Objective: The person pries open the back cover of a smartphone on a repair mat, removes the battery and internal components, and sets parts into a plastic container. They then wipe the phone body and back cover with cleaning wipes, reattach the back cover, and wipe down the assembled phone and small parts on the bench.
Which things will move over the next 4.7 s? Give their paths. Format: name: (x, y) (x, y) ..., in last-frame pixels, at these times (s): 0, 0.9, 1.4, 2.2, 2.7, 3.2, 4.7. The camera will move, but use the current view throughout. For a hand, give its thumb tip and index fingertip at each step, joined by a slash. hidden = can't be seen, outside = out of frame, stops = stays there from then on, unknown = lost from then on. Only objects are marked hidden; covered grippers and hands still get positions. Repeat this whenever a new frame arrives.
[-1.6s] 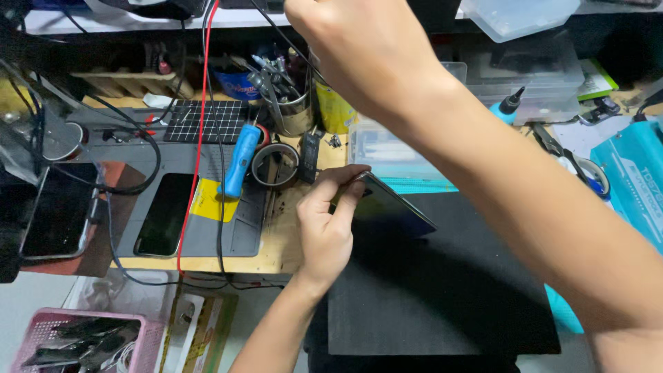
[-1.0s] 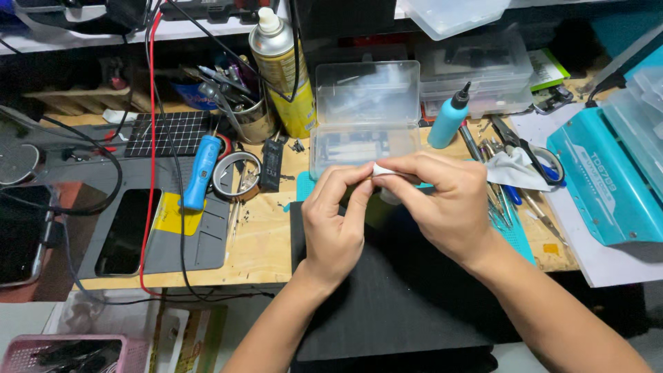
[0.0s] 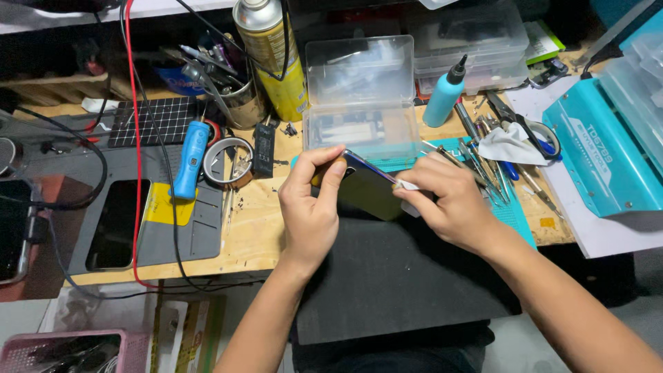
iridescent smartphone: (367, 186) (383, 177) (383, 174) (376, 165) (362, 175) (357, 178) (386, 184)
small white cleaning wipe: (408, 195) (387, 139) (404, 167) (408, 160) (372, 153) (389, 188) (386, 100)
left hand: (341, 165)/(342, 151) (404, 204)/(343, 132) (421, 184)/(347, 117) (413, 174)/(348, 112) (345, 158)/(352, 129) (342, 149)/(349, 137) (352, 146)/(417, 158)
right hand: (399, 191)/(400, 184) (384, 145)/(378, 130) (394, 167)/(395, 157) (401, 165)/(400, 153) (360, 158)/(361, 148) (374, 185)/(381, 181) (376, 112)/(372, 109)

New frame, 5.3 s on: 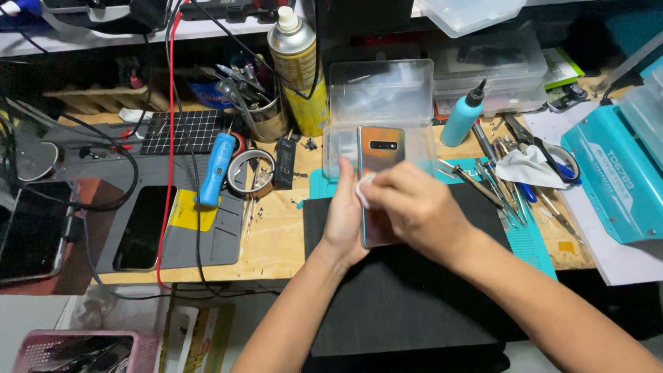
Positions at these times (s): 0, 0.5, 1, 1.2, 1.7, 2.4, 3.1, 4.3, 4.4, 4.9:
iridescent smartphone: (382, 186) (384, 196) (371, 197) (372, 201) (375, 204) (374, 210) (372, 235) (364, 230) stops
small white cleaning wipe: (365, 188) (365, 158) (367, 194) (375, 181) (364, 174) (380, 186) (396, 194) (403, 220) (390, 203) (385, 212)
left hand: (338, 157)/(394, 152) (342, 168)/(392, 163) (344, 173)/(383, 164) (345, 177)/(380, 165) (343, 179)/(379, 168) (347, 190)/(379, 177) (385, 246)/(378, 202) (387, 258)/(372, 189) stops
right hand: (379, 201)/(365, 187) (372, 184)/(361, 172) (382, 192)/(373, 184) (387, 194)/(378, 184) (377, 191)/(369, 180) (391, 197)/(382, 185) (407, 210)/(398, 197) (415, 234)/(404, 225) (402, 221)/(393, 211) (401, 232)/(389, 219)

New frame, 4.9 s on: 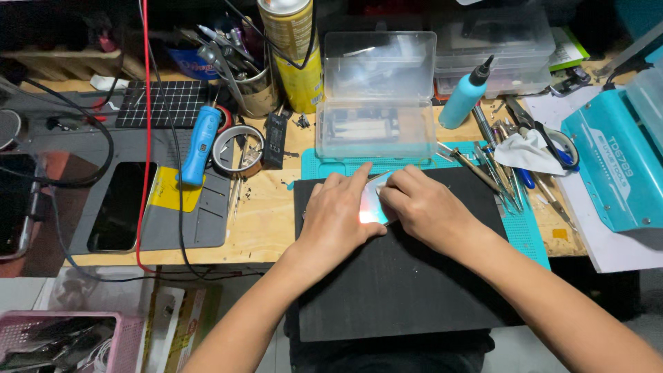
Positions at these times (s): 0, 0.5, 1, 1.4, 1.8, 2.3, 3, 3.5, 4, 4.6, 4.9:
iridescent smartphone: (357, 205) (354, 204) (352, 206) (351, 210) (345, 212) (423, 191) (421, 193) (422, 195) (422, 192) (418, 195) (424, 193)
small white cleaning wipe: (381, 189) (376, 184) (371, 179) (367, 175) (349, 184) (434, 174) (369, 183) (372, 191) (378, 212) (421, 204) (375, 212)
left hand: (380, 234)/(366, 164) (378, 232)/(363, 164) (377, 232)/(362, 165) (374, 235)/(351, 163) (345, 245)/(320, 184) (398, 229)/(389, 163) (381, 229)/(365, 161) (383, 228)/(365, 162) (382, 227)/(366, 159) (390, 250)/(378, 189) (392, 249)/(380, 186)
right hand: (397, 210)/(385, 196) (391, 203)/(394, 196) (386, 201)/(391, 196) (374, 177)/(375, 173) (360, 204)/(355, 197) (440, 176)/(437, 174) (385, 196)/(381, 193) (384, 207)/(381, 203) (396, 218)/(394, 212) (431, 214)/(420, 205) (397, 228)/(386, 215)

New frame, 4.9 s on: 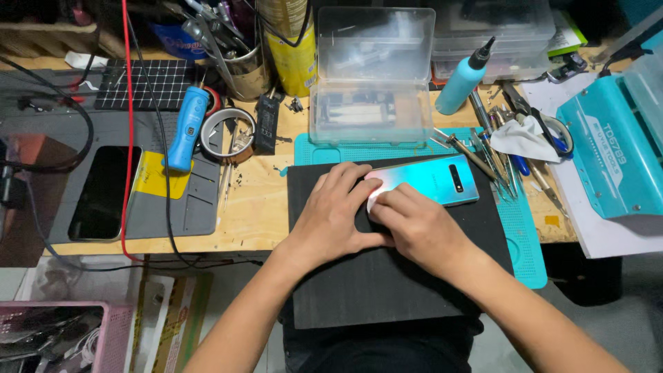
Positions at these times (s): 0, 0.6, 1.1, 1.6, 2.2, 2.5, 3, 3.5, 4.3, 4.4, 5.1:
small white cleaning wipe: (373, 204) (400, 204) (383, 196) (393, 209) (394, 211) (394, 210) (391, 208) (409, 178) (392, 203) (389, 198) (378, 172)
left hand: (390, 242)/(379, 179) (383, 227)/(374, 180) (381, 226)/(372, 181) (379, 225)/(371, 180) (378, 223)/(371, 180) (379, 222)/(372, 179) (379, 223)/(372, 179) (378, 218)/(372, 180) (378, 218)/(371, 181) (378, 218)/(371, 181) (376, 223)/(362, 153)
right hand: (395, 221)/(384, 207) (402, 213)/(396, 203) (398, 213)/(392, 204) (399, 215)/(392, 207) (400, 216)/(393, 208) (404, 216)/(395, 207) (397, 214)/(392, 205) (418, 197)/(409, 185) (397, 212)/(392, 202) (397, 212)/(392, 202) (393, 195)/(380, 181)

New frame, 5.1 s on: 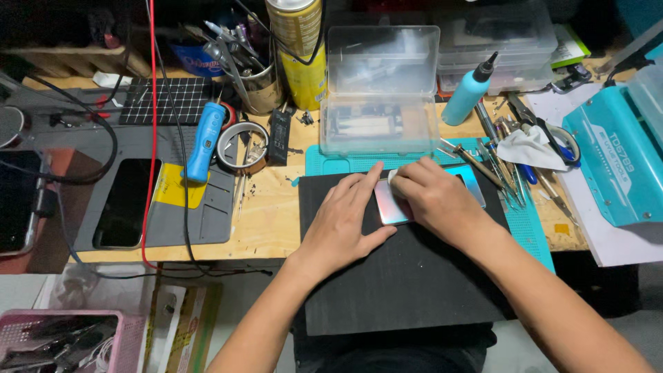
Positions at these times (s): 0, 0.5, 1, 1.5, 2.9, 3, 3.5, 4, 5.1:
iridescent smartphone: (429, 195) (431, 194) (429, 194) (429, 194) (440, 185) (430, 190) (420, 195) (423, 203) (401, 179)
small white cleaning wipe: (394, 180) (387, 213) (406, 216) (408, 218) (437, 164) (441, 169) (382, 208) (460, 189) (420, 161)
left hand: (392, 231)/(378, 162) (396, 239)/(383, 168) (396, 237)/(386, 182) (395, 240)/(387, 191) (420, 217)/(418, 165) (409, 214)/(408, 173) (387, 216)/(376, 211) (394, 218)/(385, 215) (407, 178)/(393, 175)
right hand: (408, 203)/(396, 189) (409, 225)/(395, 210) (415, 231)/(401, 216) (421, 230)/(406, 217) (445, 172)/(443, 160) (450, 177)/(448, 165) (389, 214)/(386, 205) (472, 195)/(467, 183) (433, 166)/(429, 152)

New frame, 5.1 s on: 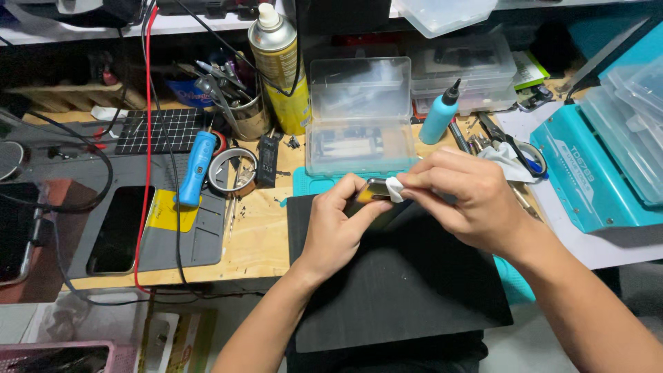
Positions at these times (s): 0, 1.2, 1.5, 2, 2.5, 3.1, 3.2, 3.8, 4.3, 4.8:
iridescent smartphone: (381, 204) (344, 197) (342, 194) (365, 207) (374, 208) (409, 198) (411, 195) (362, 199) (398, 195) (390, 200)
small white cleaning wipe: (395, 189) (378, 200) (366, 188) (375, 193) (376, 194) (411, 187) (415, 184) (472, 159) (390, 171) (398, 195)
left hand: (386, 204)/(373, 201) (339, 190)/(332, 183) (348, 193)/(340, 184) (379, 200)/(372, 183) (397, 201)/(388, 195) (405, 196)/(398, 185) (409, 195)/(400, 182) (374, 184)/(370, 173) (395, 195)/(388, 181) (392, 203)/(385, 191)
right hand: (407, 193)/(402, 180) (381, 200)/(379, 193) (373, 190)/(369, 178) (393, 194)/(386, 181) (396, 198)/(386, 183) (422, 187)/(415, 169) (421, 184)/(419, 167) (482, 152)/(469, 149) (405, 191)/(398, 172) (405, 192)/(401, 172)

